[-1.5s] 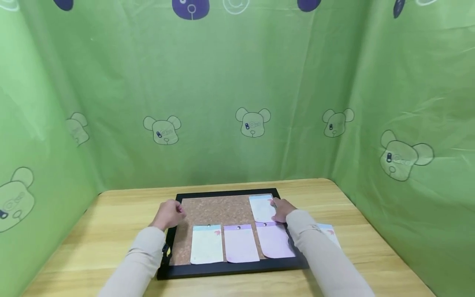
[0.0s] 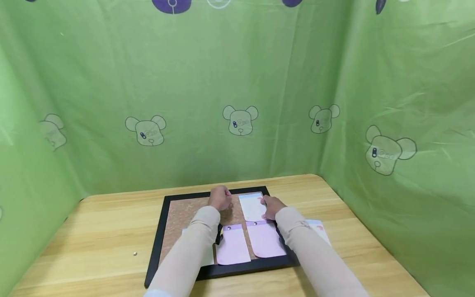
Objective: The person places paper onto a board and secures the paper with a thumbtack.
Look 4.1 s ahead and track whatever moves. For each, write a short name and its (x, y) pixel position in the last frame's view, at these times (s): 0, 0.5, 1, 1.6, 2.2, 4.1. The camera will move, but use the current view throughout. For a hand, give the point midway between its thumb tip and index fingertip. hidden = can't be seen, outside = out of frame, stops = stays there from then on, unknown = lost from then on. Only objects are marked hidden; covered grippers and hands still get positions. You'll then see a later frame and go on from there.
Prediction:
left hand: (241, 198) (250, 194) (260, 195) stops

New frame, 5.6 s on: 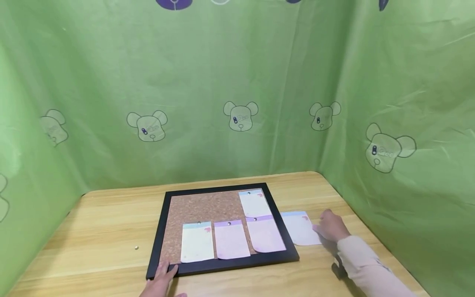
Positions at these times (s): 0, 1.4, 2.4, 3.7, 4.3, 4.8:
white note paper with blue header: (301, 228) (291, 200) (267, 199) (238, 199) (228, 202) (226, 200)
right hand: (327, 222) (314, 206) (290, 201) (263, 200) (254, 203) (251, 202)

